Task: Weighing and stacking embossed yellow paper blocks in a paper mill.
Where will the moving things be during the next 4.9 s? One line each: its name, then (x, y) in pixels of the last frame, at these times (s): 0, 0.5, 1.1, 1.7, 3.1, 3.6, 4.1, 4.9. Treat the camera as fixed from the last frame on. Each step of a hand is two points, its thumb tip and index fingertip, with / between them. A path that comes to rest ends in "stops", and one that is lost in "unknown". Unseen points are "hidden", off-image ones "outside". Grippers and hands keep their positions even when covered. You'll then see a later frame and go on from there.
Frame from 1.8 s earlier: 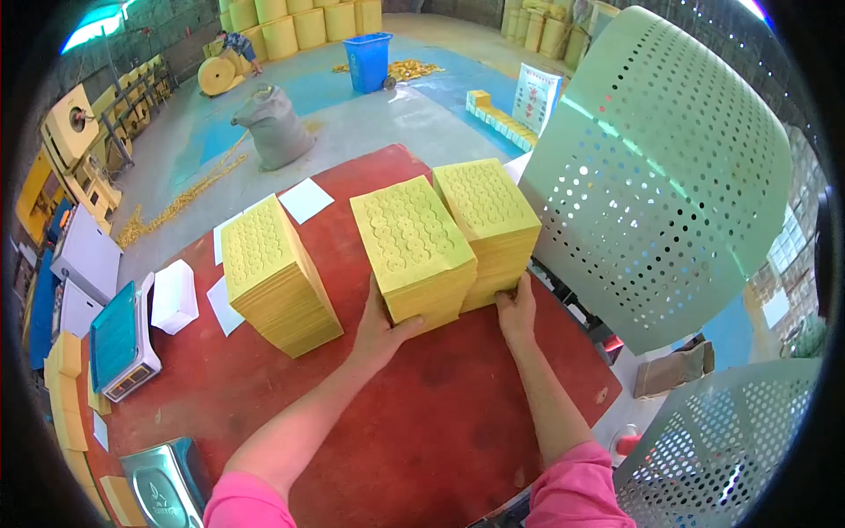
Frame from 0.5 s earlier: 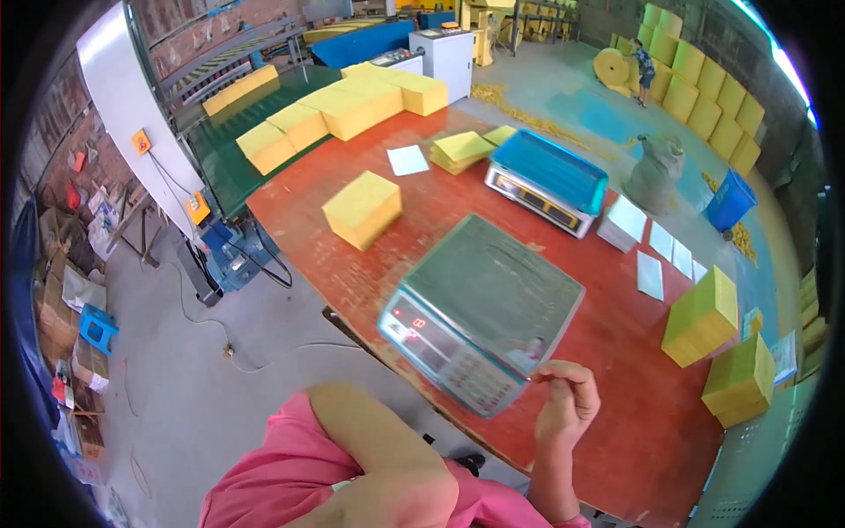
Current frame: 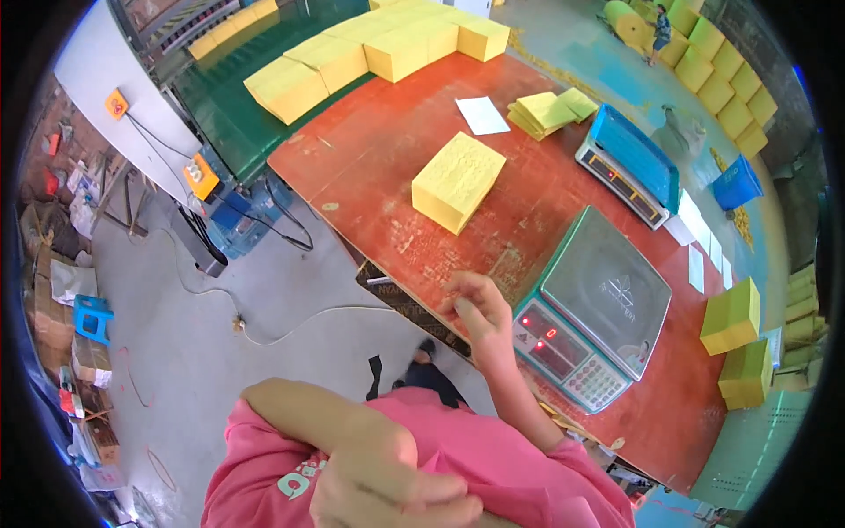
yellow embossed paper block: (458, 182) (458, 182) (468, 232) (477, 217) (477, 217) (477, 217) (477, 217) (515, 212)
left hand: outside (415, 178)/(410, 164) (389, 224)/(403, 210) (209, 201)/(201, 185) (214, 206)/(209, 193) (212, 207)/(209, 188) (204, 206)/(204, 187) (412, 91)/(416, 78)
right hand: (461, 300)/(454, 284) (427, 154)/(428, 136) (471, 193)/(475, 181) (232, 221)/(221, 203) (214, 201)/(209, 185) (211, 201)/(210, 181) (319, 190)/(320, 169) (474, 210)/(486, 206)

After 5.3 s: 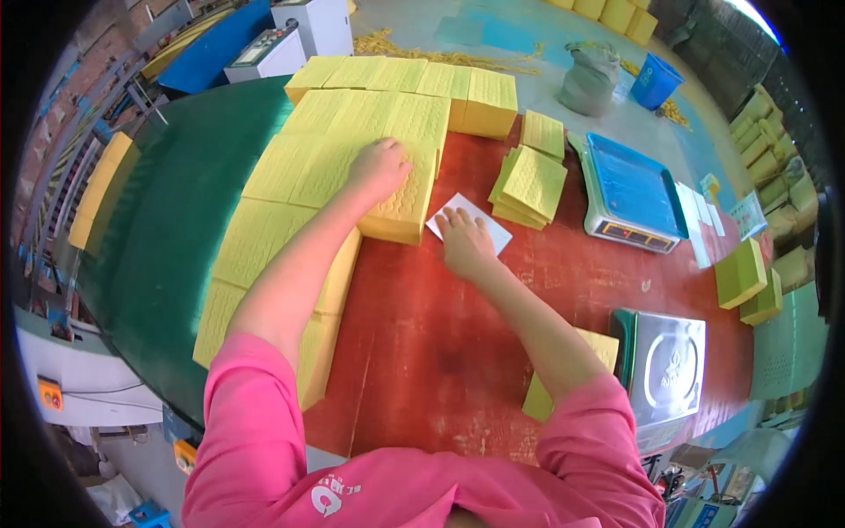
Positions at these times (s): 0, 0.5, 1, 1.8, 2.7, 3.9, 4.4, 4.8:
white paper sheet: (469, 227) (517, 264) (529, 274) stops
yellow embossed paper block: (399, 195) (401, 196) (396, 195) (452, 318) (422, 453) (427, 438) (448, 426) (445, 402)
left hand: (406, 166)/(395, 155) (408, 166)/(400, 157) (405, 159)/(395, 155) (467, 286)/(461, 265) (402, 506)/(428, 467) (375, 425)/(385, 407) (414, 462)/(397, 411) (412, 434)/(411, 402)
right hand: (437, 253)/(438, 226) (486, 264)/(490, 235) (442, 200)/(442, 182) (460, 237)/(451, 251) (480, 394)/(464, 388) (473, 449)/(479, 434) (459, 473)/(498, 416) (450, 461)/(492, 418)

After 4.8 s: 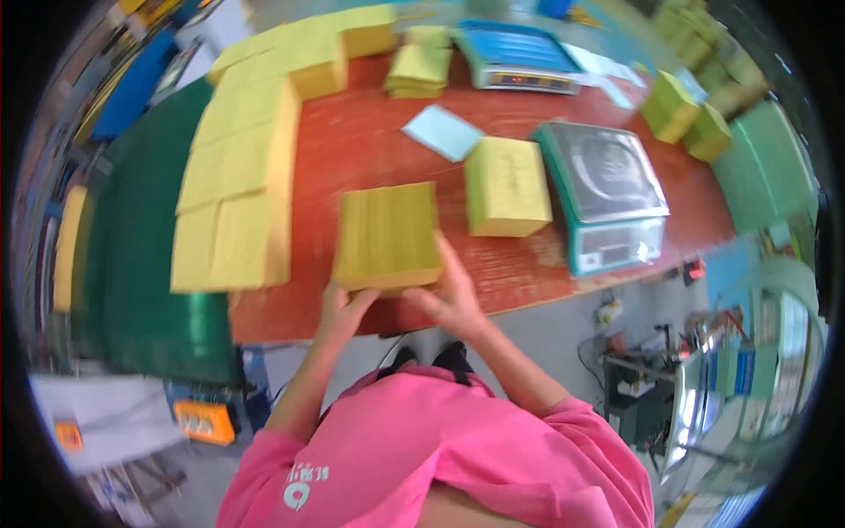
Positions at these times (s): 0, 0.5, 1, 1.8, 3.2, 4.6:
yellow embossed paper block: (388, 238) (615, 146) stops
yellow embossed paper block: (318, 67) (318, 67) (318, 67) (321, 74) (400, 234) (406, 309)
left hand: (376, 292)/(366, 263) (571, 141)/(587, 146) (583, 168)/(579, 172) (306, 74)/(302, 75) (391, 281)/(370, 248) (377, 346)/(389, 322)
right hand: (412, 293)/(433, 233) (645, 167)/(650, 146) (653, 171)/(647, 157) (318, 55)/(317, 39) (391, 210)/(382, 186) (431, 314)/(440, 282)

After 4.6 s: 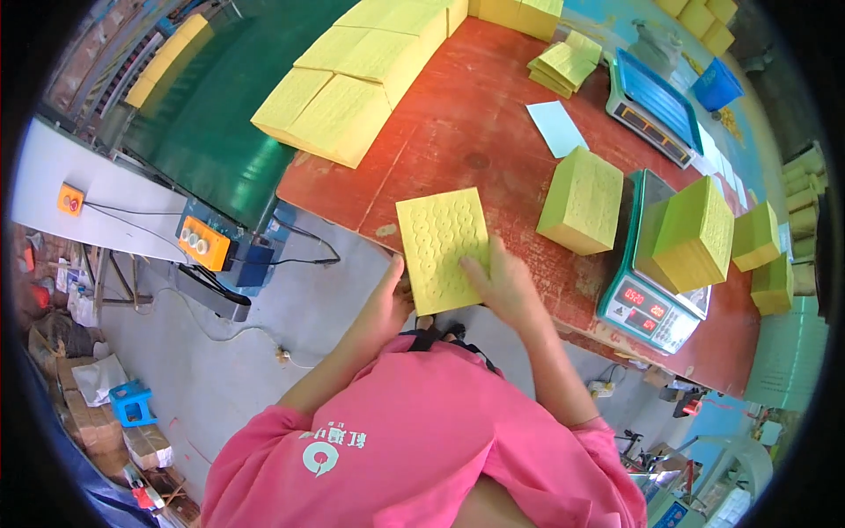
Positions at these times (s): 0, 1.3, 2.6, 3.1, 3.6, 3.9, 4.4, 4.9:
yellow embossed paper block: (693, 235) (693, 235) (693, 235) (693, 235) (693, 235) (693, 235) (693, 235) (677, 254)
yellow embossed paper block: (444, 251) (453, 185) (453, 214) (661, 190) (740, 206) (736, 206) (733, 209) (713, 194)
left hand: (400, 261)/(423, 252) (409, 206)/(409, 159) (405, 189)/(417, 176) (639, 140)/(617, 144) (752, 170)/(727, 172) (748, 169)/(721, 169) (750, 171)/(729, 185) (703, 181)/(690, 179)
right hand: (464, 263)/(488, 244) (491, 227)/(501, 181) (493, 255)/(463, 221) (675, 247)/(664, 214) (740, 238)/(731, 228) (737, 237)/(728, 228) (733, 238)/(724, 227) (730, 233)/(716, 214)

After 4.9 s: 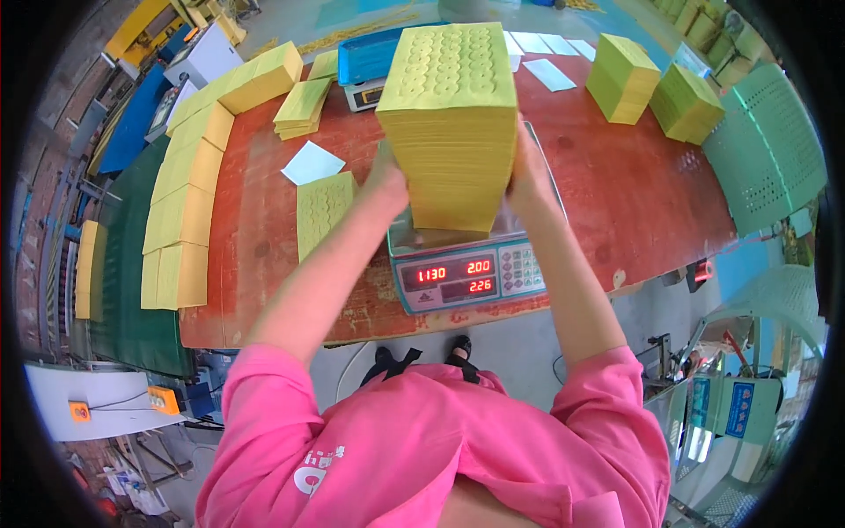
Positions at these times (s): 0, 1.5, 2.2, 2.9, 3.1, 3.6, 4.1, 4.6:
yellow embossed paper block: (454, 198) (483, 185) stops
yellow embossed paper block: (450, 103) (493, 112) stops
left hand: (408, 110)/(426, 111) (369, 291)/(370, 281) (378, 293)/(377, 281) (452, 138)/(453, 91) (487, 108)/(486, 46) (473, 93)/(473, 62) (464, 80)/(468, 60) (454, 75)/(464, 47)
right hand: (520, 115)/(501, 111) (582, 249)/(579, 246) (580, 248)/(578, 246) (577, 250)/(575, 249) (577, 248)/(575, 249) (577, 250)/(576, 251) (583, 248)/(578, 248) (550, 30)/(516, 51)

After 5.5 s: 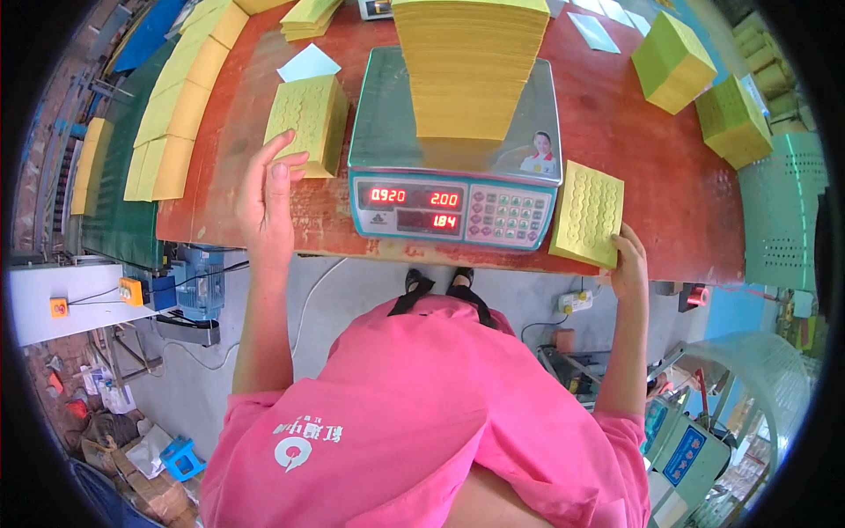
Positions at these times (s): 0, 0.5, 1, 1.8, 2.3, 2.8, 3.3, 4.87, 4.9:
thin bundle of yellow sheets: hidden hidden hidden outside outside (545, 185) (587, 210) (584, 203) (583, 205)
left hand: (276, 163)/(287, 137) (274, 141)/(287, 119) outside (464, 10)/outside outside (501, 275)/(525, 260) (399, 215)/(403, 173) (563, 253)/(572, 240) (562, 252)/(571, 239)
right hand: (616, 237)/(608, 218) (608, 238)/(602, 221) (609, 240)/(611, 223) (578, 231)/(574, 218) (578, 227)/(572, 213) (608, 209)/(597, 173) (611, 228)/(612, 204) (610, 293)/(609, 280) (607, 294)/(606, 282)

